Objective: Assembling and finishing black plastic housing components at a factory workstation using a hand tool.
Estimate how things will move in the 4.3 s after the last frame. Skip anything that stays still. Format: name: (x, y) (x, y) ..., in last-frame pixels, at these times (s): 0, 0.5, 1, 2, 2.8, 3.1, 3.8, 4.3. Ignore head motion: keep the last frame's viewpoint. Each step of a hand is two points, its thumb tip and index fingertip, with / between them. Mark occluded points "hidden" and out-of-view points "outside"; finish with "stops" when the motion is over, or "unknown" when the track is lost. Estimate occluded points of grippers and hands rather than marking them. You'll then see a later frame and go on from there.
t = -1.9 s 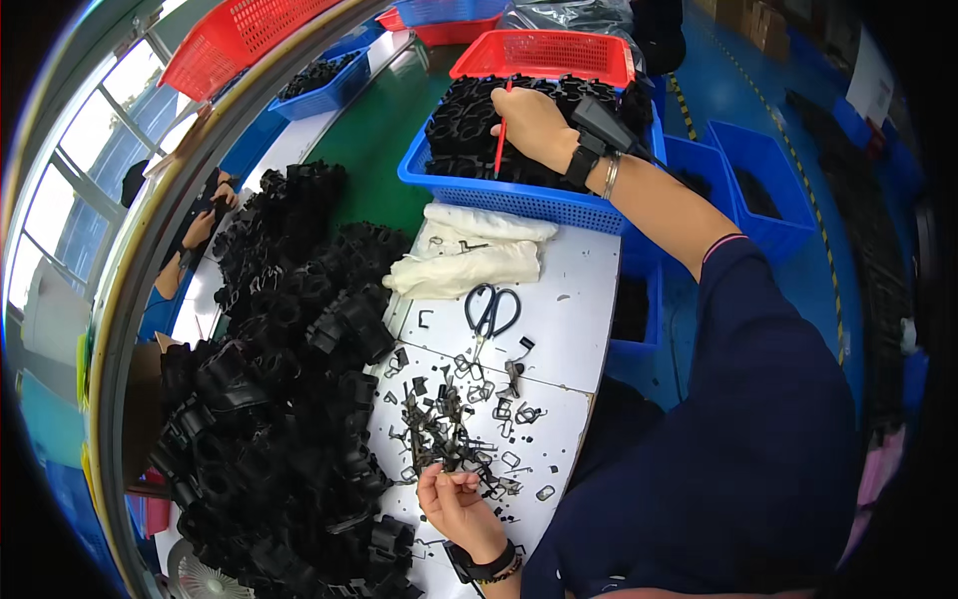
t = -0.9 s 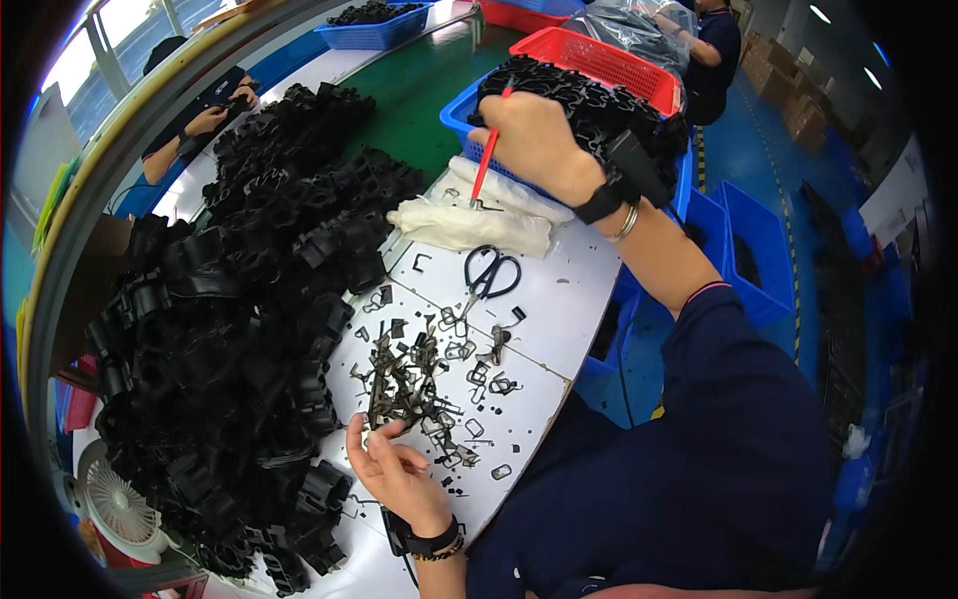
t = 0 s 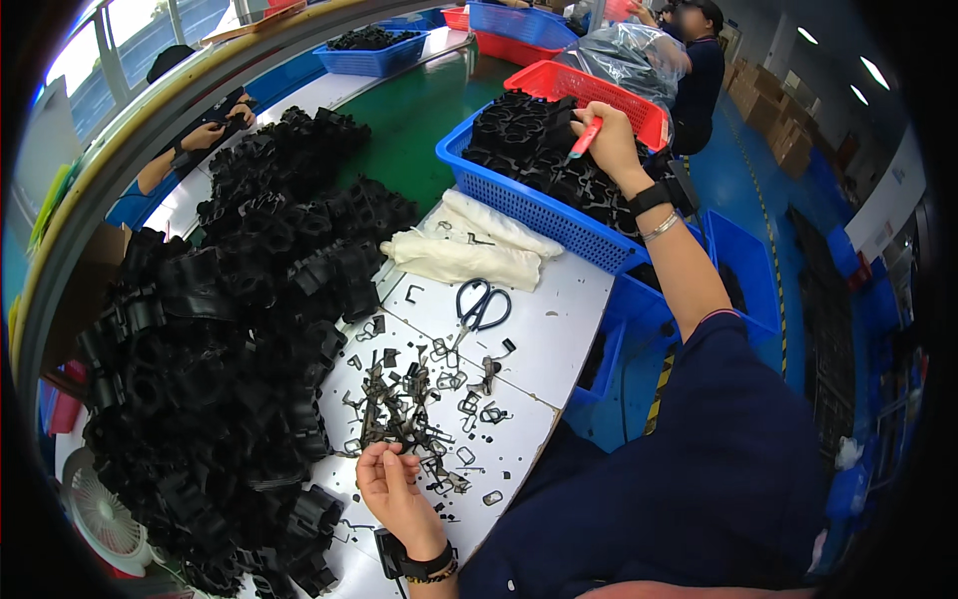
red-handled trimming blade: (587, 136) (650, 143) (642, 119) (467, 221) (418, 396) (431, 397) (425, 377) (421, 386)
black plastic housing: (561, 126) (581, 118) (576, 102) hidden hidden hidden hidden hidden
left hand: (385, 453)/(382, 444) (386, 453)/(384, 446) (385, 454)/(383, 447) (396, 453)/(395, 444) (386, 434)/(322, 402) (369, 433)/(347, 417) (380, 432)/(344, 420) (386, 432)/(344, 422)
right hand: (577, 122)/(584, 128) (601, 116)/(611, 116) (599, 110)/(602, 97) (427, 218)/(461, 206) (381, 423)/(404, 389) (368, 390)/(358, 395) (387, 430)/(383, 422) (384, 436)/(390, 426)

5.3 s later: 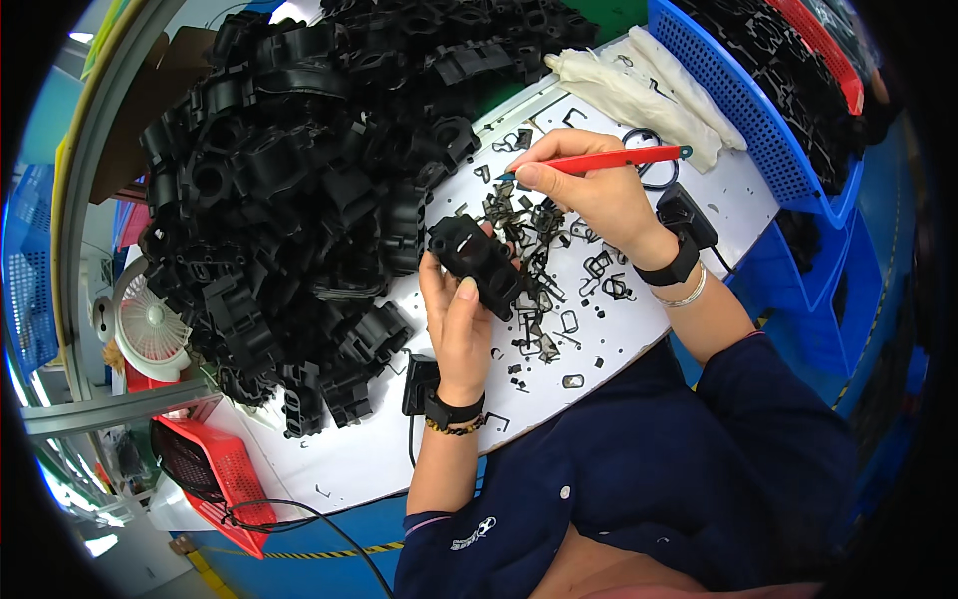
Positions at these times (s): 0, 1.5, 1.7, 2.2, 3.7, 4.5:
red-handled trimming blade: (596, 162) (557, 249) (560, 249) (548, 258) (595, 199) (586, 194)
black plastic housing: (476, 265) (494, 278) (487, 279) (489, 277) (472, 270) (479, 277)
left hand: (464, 275)/(456, 231) (471, 285)/(472, 237) (475, 287)/(459, 237) (489, 288)/(455, 240) (498, 281)/(444, 245) (484, 285)/(458, 240)
right hand: (517, 173)/(522, 176) (498, 233)/(504, 223) (498, 235)/(506, 222) (499, 237)/(503, 223) (506, 192)/(493, 202) (495, 204)/(494, 213)

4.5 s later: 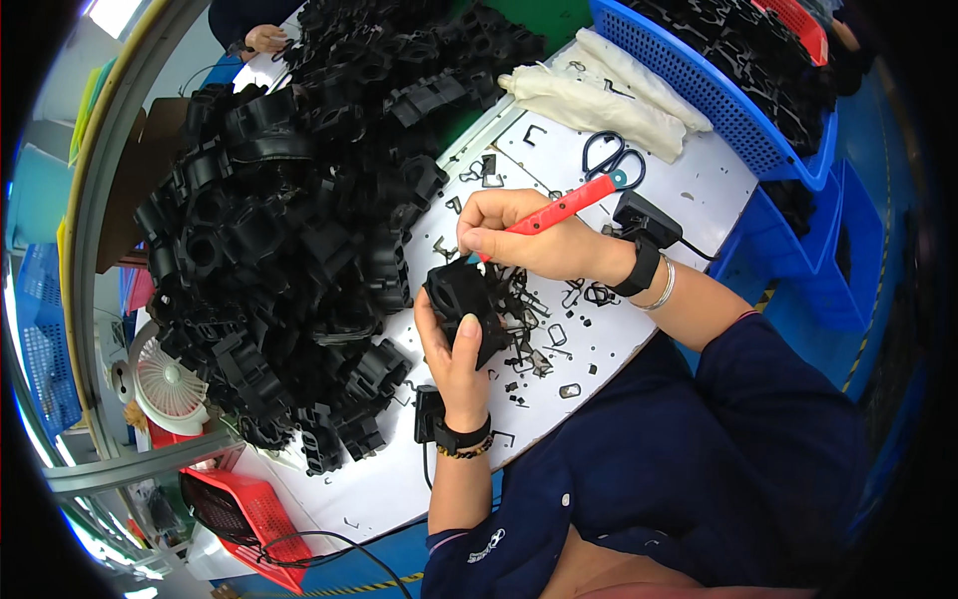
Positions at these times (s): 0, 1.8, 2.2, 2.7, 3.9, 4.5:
red-handled trimming blade: (551, 214) (542, 221) (536, 263) (526, 268) (554, 234) (535, 277)
left hand: (469, 316)/(442, 277) (470, 320)/(423, 292) (475, 315)/(425, 286) (477, 315)/(436, 281) (462, 316)/(425, 281) (437, 323)/(432, 282)
right hand: (465, 241)/(467, 248) (472, 221)/(460, 240) (471, 231)/(480, 243) (471, 260)/(464, 252) (475, 223)/(480, 226) (471, 287)/(476, 287)

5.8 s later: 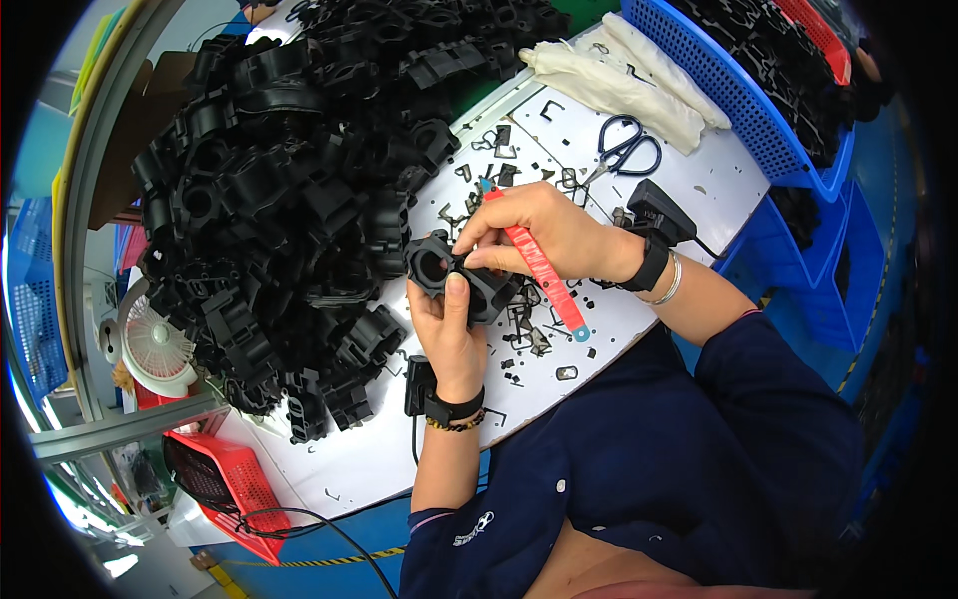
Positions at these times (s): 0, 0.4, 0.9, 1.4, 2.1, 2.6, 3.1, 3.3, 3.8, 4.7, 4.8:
red-handled trimming blade: (534, 261) (529, 269) (526, 247) (583, 214) (547, 207) (528, 254) (530, 270) (529, 278) (533, 264) (536, 225) (540, 231)
black plastic housing: (457, 279) (456, 277) (457, 276) (450, 271) (441, 296) (446, 299) (445, 299) (447, 297) (447, 293) (453, 291) (455, 290)
left hand: (455, 276)/(435, 244) (472, 272)/(435, 242) (449, 282)/(422, 246) (465, 270)/(399, 241) (406, 288)/(419, 255) (398, 284)/(440, 270) (404, 283)/(440, 271) (412, 281)/(440, 271) (406, 283)/(442, 269) (427, 273)/(444, 263) (433, 272)/(446, 263)
right hand: (473, 262)/(469, 250) (479, 260)/(482, 250) (491, 226)/(495, 222) (495, 233)/(503, 230) (487, 203)/(456, 233) (464, 289)/(458, 282) (463, 289)/(465, 285) (461, 286)/(465, 279) (470, 272)/(475, 268) (485, 280)/(489, 272) (488, 285)/(491, 275)

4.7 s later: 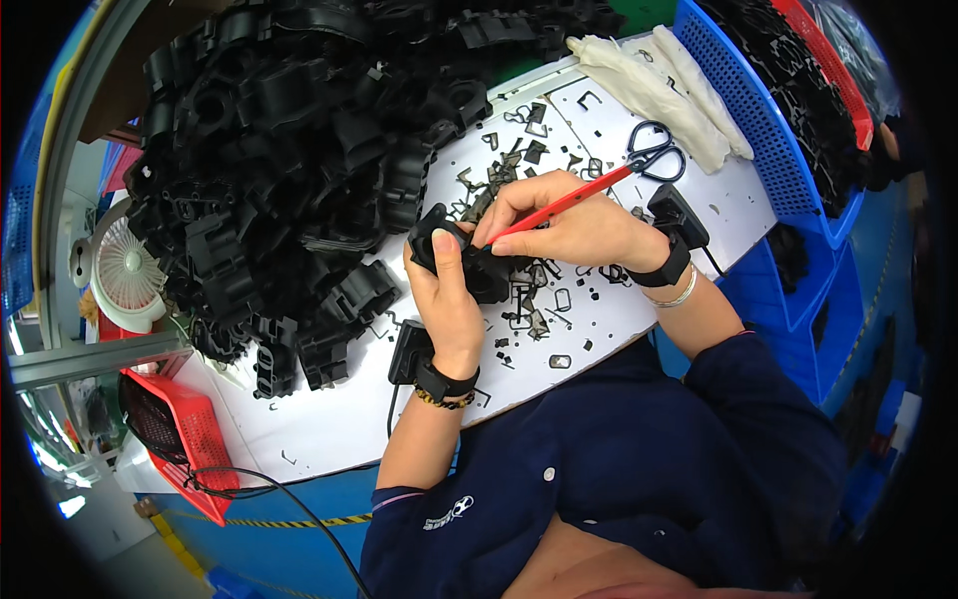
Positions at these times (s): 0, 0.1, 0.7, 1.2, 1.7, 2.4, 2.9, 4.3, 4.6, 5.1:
red-handled trimming blade: (561, 205) (565, 211) (559, 269) (582, 170) (557, 207) (567, 193) (565, 201) (569, 178) (589, 166) (528, 210)
black plastic housing: (460, 258) (462, 257) (460, 262) (462, 261) (460, 261) (458, 261) (459, 260) (462, 267) (464, 261) (445, 271)
left hand: (438, 233)/(453, 227) (445, 232)/(456, 228) (430, 231)/(454, 232) (437, 228)/(466, 230) (432, 233)/(459, 230) (427, 233)/(460, 231) (431, 233)/(461, 230) (417, 246)/(461, 215) (412, 253)/(452, 205) (405, 256)/(437, 204)
right hand: (499, 251)/(504, 243) (501, 256)/(506, 247) (491, 261)/(488, 251) (520, 206)/(520, 206) (485, 254)/(491, 249) (499, 241)/(506, 238) (499, 239)/(512, 238) (498, 206)/(502, 210) (507, 190)/(509, 190) (487, 188)/(484, 170)

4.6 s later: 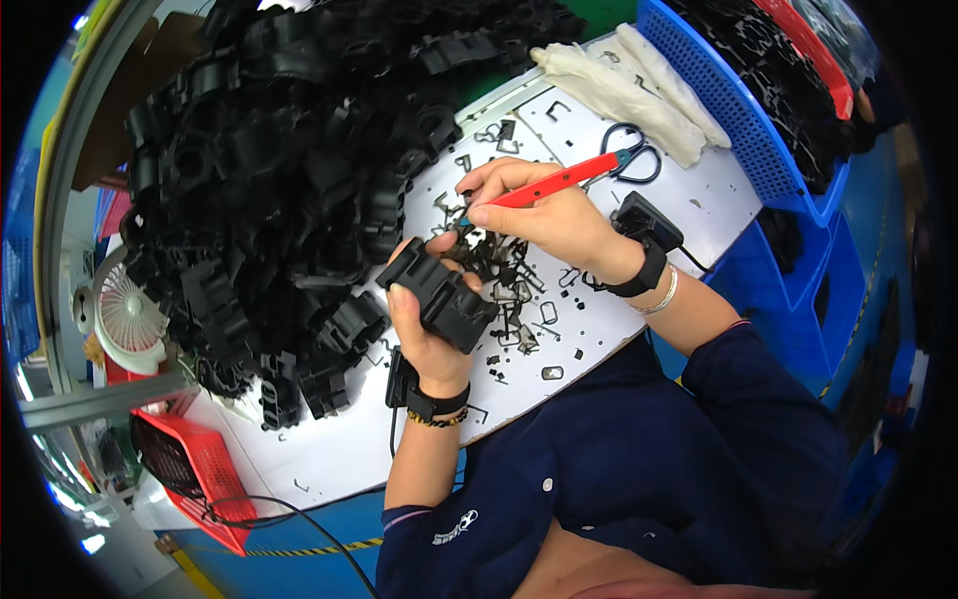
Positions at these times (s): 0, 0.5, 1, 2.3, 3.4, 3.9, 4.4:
red-handled trimming blade: (548, 186) (494, 237) (483, 242) (576, 321) (565, 343) (624, 234) (605, 266)
black plastic housing: (437, 295) (422, 306) (429, 299) (444, 289) (451, 281) stops
left hand: (386, 294)/(420, 242) (379, 298)/(408, 242) (390, 294)/(429, 243) (396, 276)/(447, 252) (451, 275)/(440, 242) (491, 298)/(415, 235) (459, 308)/(425, 237)
right hand: (470, 222)/(473, 221) (450, 222)/(447, 204) (442, 222)/(450, 215) (501, 334)/(494, 317) (498, 292)/(502, 276) (541, 238)/(538, 231) (529, 302)/(531, 295)

